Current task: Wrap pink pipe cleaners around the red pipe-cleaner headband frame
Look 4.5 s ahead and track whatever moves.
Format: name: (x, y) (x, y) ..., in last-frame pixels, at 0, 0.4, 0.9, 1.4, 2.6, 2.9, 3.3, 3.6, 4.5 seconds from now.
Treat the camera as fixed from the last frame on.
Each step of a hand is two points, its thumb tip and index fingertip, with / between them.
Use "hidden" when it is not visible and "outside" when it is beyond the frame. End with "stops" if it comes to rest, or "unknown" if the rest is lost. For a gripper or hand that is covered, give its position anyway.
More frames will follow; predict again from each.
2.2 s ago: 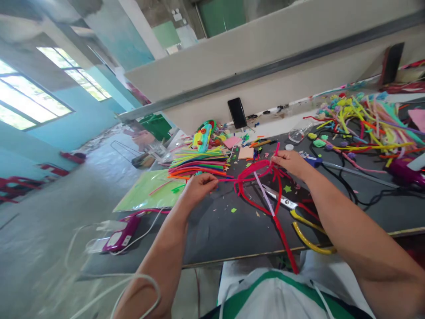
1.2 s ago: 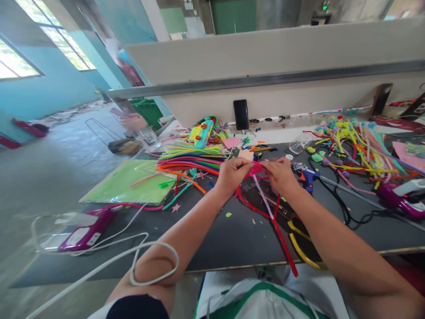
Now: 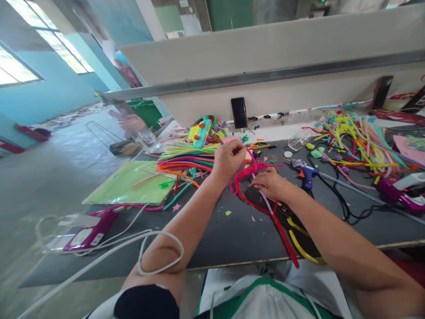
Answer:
left hand: (245, 150)/(245, 154) (246, 141)/(245, 143) (249, 146)/(248, 148) (249, 147)/(248, 148) (260, 145)/(258, 148) (268, 151)/(267, 153) (267, 153)/(267, 155) (270, 157)/(272, 159) (249, 167)/(250, 167)
right hand: (256, 186)/(251, 187) (255, 185)/(251, 187) (261, 167)/(259, 162) unknown

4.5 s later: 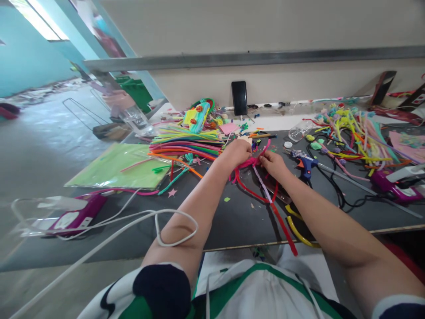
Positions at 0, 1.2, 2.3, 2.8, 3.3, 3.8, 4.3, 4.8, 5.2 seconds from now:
red and pink pipe-cleaner frame: (260, 180) (253, 180) (253, 177) (264, 168) (266, 159) (270, 163) (274, 163) (268, 171) (267, 174)
left hand: (249, 154)/(251, 154) (246, 155)/(247, 156) (246, 156)/(246, 158) (245, 147)/(234, 131) (259, 152)/(265, 145) (266, 155)/(272, 145) (239, 133)/(246, 130) (269, 151)/(273, 143) (268, 151)/(269, 150)
right hand: (261, 157)/(259, 161) (261, 159)/(258, 160) (268, 156)/(265, 156) (278, 147)/(276, 148) (286, 144)/(283, 146) (278, 146)/(277, 143) (285, 145)/(282, 144) (276, 153)/(272, 150) (272, 154)/(268, 152)

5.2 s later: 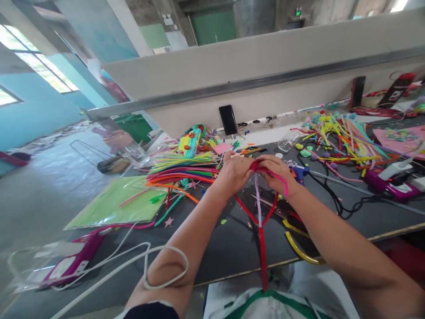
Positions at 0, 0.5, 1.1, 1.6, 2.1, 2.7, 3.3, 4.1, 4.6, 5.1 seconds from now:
red and pink pipe-cleaner frame: (257, 191) (255, 192) (256, 193) (257, 193) (257, 192) (257, 192) (264, 186) (322, 154) (310, 160) (302, 163)
left hand: (254, 168)/(256, 166) (252, 170)/(253, 168) (252, 170)/(253, 168) (251, 172)/(253, 172) (249, 171)/(252, 173) (248, 173)/(252, 173) (236, 152)/(239, 152) (235, 148)/(234, 145) (272, 176)/(278, 166) (266, 168)/(267, 162)
right hand: (259, 171)/(256, 169) (258, 173)/(254, 168) (259, 175)/(254, 168) (258, 174)/(256, 173) (261, 173)/(260, 175) (261, 173)/(262, 176) (266, 163)/(266, 164) (307, 144)/(304, 138) (291, 151)/(290, 146) unknown

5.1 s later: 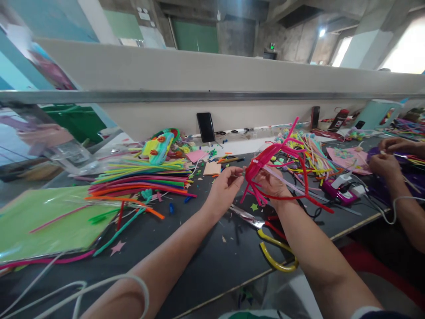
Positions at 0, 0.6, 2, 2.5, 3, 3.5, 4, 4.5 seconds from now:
red and pink pipe-cleaner frame: (276, 175) (268, 181) (266, 180) (237, 206) (230, 211) (234, 208) (234, 208) (239, 206)
left hand: (243, 178)/(244, 172) (244, 178)/(246, 179) (248, 181)/(250, 180) (208, 168)/(210, 168) (224, 194)/(226, 193) (227, 191)/(227, 190) (227, 191)/(225, 193) (227, 192)/(225, 193)

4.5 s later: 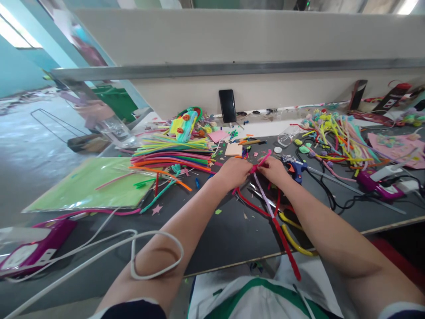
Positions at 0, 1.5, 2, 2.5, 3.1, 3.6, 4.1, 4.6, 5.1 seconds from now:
red and pink pipe-cleaner frame: (260, 188) (258, 186) (258, 188) (258, 191) (260, 186) (263, 188) (263, 187) (263, 182) (262, 177)
left hand: (249, 173)/(247, 173) (251, 173)/(246, 176) (250, 170)/(252, 176) (263, 165)/(265, 166) (244, 151)/(244, 156) (252, 160)/(251, 165) (249, 159)/(249, 164) (257, 165)/(256, 164) (253, 159)/(251, 160)
right hand: (259, 168)/(257, 167) (257, 166)/(260, 166) (255, 175)/(251, 171) (252, 176)/(250, 172) (256, 169)/(257, 171) (259, 170)/(260, 171) (261, 168)/(261, 171) (264, 157)/(265, 159) (272, 150)/(270, 148)

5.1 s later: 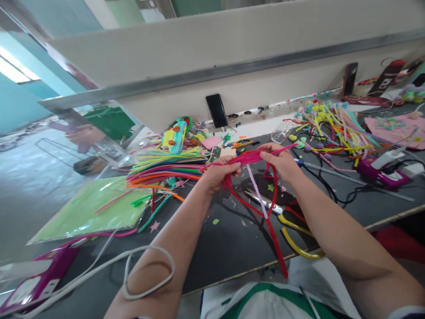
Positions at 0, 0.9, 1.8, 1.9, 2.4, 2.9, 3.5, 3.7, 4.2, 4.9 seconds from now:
red and pink pipe-cleaner frame: (254, 182) (259, 195) (257, 189) (256, 193) (254, 196) (253, 198) (246, 179) (242, 182) stops
left hand: (242, 164)/(241, 166) (254, 178)/(254, 177) (228, 159)/(231, 160) (232, 157)/(235, 163) (223, 148)/(229, 150) (245, 174)/(243, 175) (251, 171)/(248, 170) (259, 166)/(254, 169) (254, 172)/(251, 171) (257, 167)/(249, 171)
right hand: (261, 153)/(260, 149) (263, 176)/(261, 177) (261, 174)/(262, 174) (259, 177)/(261, 177) (257, 181)/(259, 182) (255, 183)/(257, 183) (260, 157)/(257, 163) (259, 157)/(255, 166) (257, 160)/(250, 165) (255, 176)/(252, 171)

